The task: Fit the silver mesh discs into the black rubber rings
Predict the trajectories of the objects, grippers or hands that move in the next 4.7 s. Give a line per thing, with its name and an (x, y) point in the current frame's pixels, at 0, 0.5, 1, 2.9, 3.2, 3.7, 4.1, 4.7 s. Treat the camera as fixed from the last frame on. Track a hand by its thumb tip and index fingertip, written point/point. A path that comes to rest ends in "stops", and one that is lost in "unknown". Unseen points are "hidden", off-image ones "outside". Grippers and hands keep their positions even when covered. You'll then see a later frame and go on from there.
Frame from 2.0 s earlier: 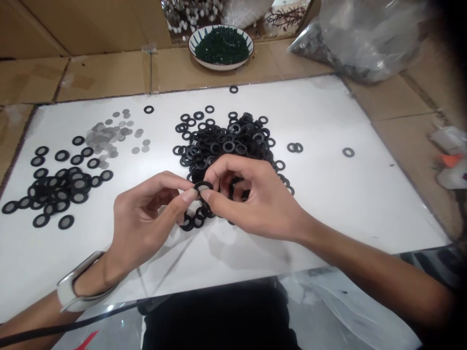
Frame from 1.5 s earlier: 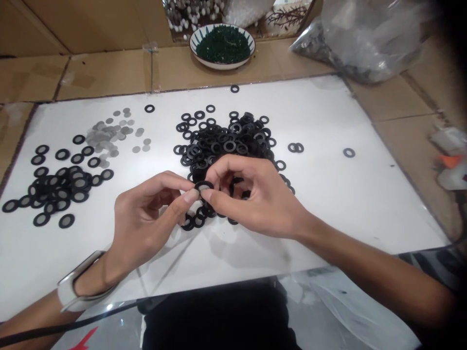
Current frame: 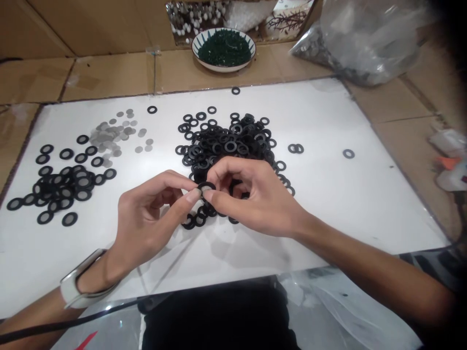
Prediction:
black rubber ring with mesh center: (207, 191) (206, 192) (206, 192) (131, 165) hidden hidden hidden hidden
silver mesh disc: hidden hidden hidden hidden hidden hidden (115, 148) (152, 156)
left hand: (197, 193)/(200, 193) (198, 193)/(200, 194) (198, 195)/(200, 195) (118, 170)/(118, 168) unknown
right hand: (202, 201)/(211, 195) (202, 202)/(211, 196) (203, 201)/(211, 196) (208, 184)/(219, 186) (209, 184)/(218, 189) (206, 185)/(212, 190) (204, 185)/(211, 190) (194, 194)/(196, 181)

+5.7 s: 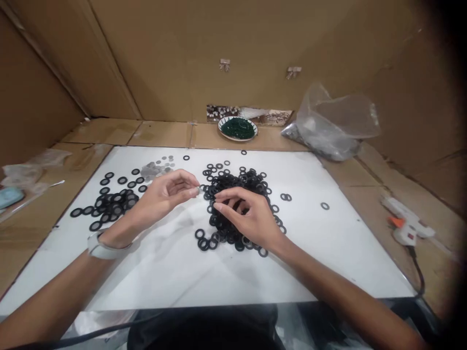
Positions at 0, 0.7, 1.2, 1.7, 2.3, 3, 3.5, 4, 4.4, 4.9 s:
silver mesh disc: (201, 189) (170, 181) (171, 160) (199, 184) (244, 194) (244, 190) (229, 211) (232, 212) (230, 216) (231, 217)
black rubber ring: (199, 234) (199, 234) (199, 234) (199, 234) (199, 229) (215, 206) (225, 212) (224, 214) stops
left hand: (201, 190)/(196, 188) (157, 156)/(156, 153) (169, 162)/(168, 159) (193, 202)/(193, 196) (197, 233)/(202, 230) (211, 208)/(213, 208) (224, 213)/(222, 216) (222, 213)/(220, 214) (223, 216)/(222, 218) (223, 217)/(223, 218)
right hand: (214, 203)/(214, 197) (173, 180)/(173, 182) (177, 161)/(171, 161) (199, 183)/(197, 182) (250, 193)/(245, 193) (251, 190)/(246, 190) (239, 216)/(232, 212) (243, 214)/(237, 214) (237, 219)/(235, 217) (240, 218)/(236, 218)

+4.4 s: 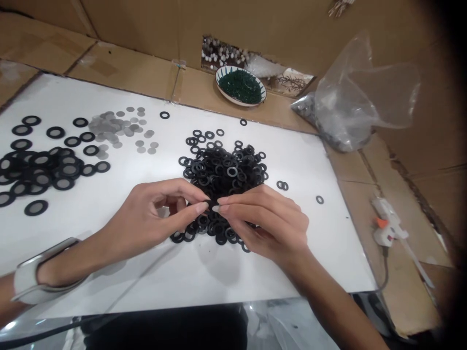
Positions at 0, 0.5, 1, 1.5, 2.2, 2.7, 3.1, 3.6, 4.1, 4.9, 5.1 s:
silver mesh disc: (216, 208) (217, 210) (215, 212) (219, 206) (219, 211) (217, 215) (217, 213) (222, 207) (220, 217) stops
right hand: (224, 212)/(223, 212) (229, 211)/(224, 214) (225, 215)/(221, 215) (227, 212)/(224, 211) (226, 214)/(223, 216) (228, 223)/(224, 221) (227, 220)/(225, 221) (231, 209)/(229, 212) (231, 221)/(228, 222) (230, 219)/(227, 220) (227, 220)/(227, 221)

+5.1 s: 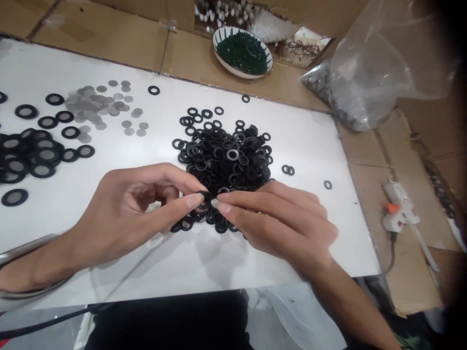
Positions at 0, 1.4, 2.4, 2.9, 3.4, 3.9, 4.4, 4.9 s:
silver mesh disc: (215, 203) (216, 215) (218, 213) (220, 211) (219, 210) (231, 208) stops
right hand: (225, 208)/(225, 210) (241, 223)/(226, 222) (242, 219)/(227, 220) (243, 216)/(229, 215) (234, 208)/(219, 209) (225, 208)/(213, 212) (225, 210)/(212, 216) (226, 210)/(216, 215)

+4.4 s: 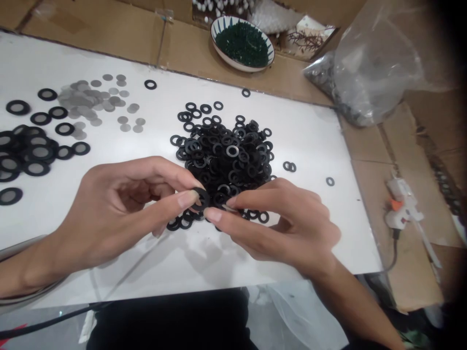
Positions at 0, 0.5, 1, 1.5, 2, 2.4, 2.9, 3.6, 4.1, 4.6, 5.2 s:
silver mesh disc: (229, 208) (229, 206) (227, 207) (214, 208) (208, 207) (209, 212) (209, 205) (207, 206) (210, 203) (209, 204) (213, 195)
black rubber ring: (200, 200) (201, 203) (200, 202) (206, 193) (207, 204) (208, 209) (209, 203) (207, 204) (210, 202) (209, 202) (213, 194)
left hand: (196, 196)/(197, 192) (197, 201)/(198, 196) (198, 198)/(199, 196) (197, 197)/(197, 190) (199, 204)/(203, 204) (204, 208)/(207, 207) (197, 207)/(199, 206) (198, 204)/(199, 206) (200, 207)/(205, 202) (196, 210)/(204, 204) (202, 200)/(203, 198)
right hand: (224, 208)/(210, 214) (225, 208)/(214, 214) (226, 208)/(214, 214) (220, 209)/(223, 213) (213, 214)/(215, 211) (213, 218)/(215, 208) (208, 214)/(218, 208) (206, 215)/(218, 207) (213, 206)/(214, 208) (211, 209)/(220, 201) (200, 207)/(212, 197)

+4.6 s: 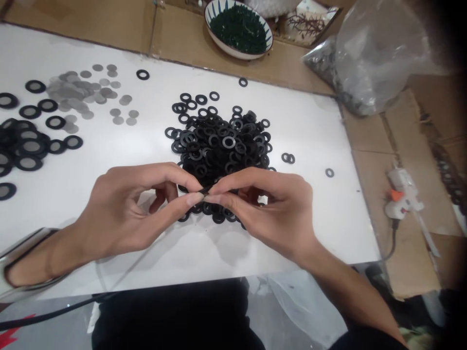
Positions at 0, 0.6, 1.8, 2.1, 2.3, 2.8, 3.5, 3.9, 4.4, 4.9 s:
silver mesh disc: (204, 194) (207, 185) (208, 202) (210, 208) (205, 190) (205, 188) (206, 206) (204, 191) (207, 194) (208, 202)
black rubber ring: (204, 193) (207, 184) (208, 201) (210, 206) (205, 188) (206, 187) (206, 205) (204, 190) (207, 193) (208, 200)
left hand: (192, 202)/(200, 195) (197, 190)/(198, 188) (195, 206)/(199, 204) (199, 211)/(201, 208) (196, 189)/(195, 186) (194, 191)/(192, 184) (195, 213)/(198, 212) (192, 196)/(197, 194) (194, 198)/(200, 199) (191, 208)/(202, 207)
right hand: (206, 200)/(214, 192) (193, 197)/(207, 187) (212, 209)/(211, 206) (213, 214)/(214, 215) (202, 196)/(211, 188) (201, 198)/(214, 196) (217, 209)/(213, 212) (201, 204)/(212, 197) (208, 203)/(220, 206) (214, 209)/(219, 215)

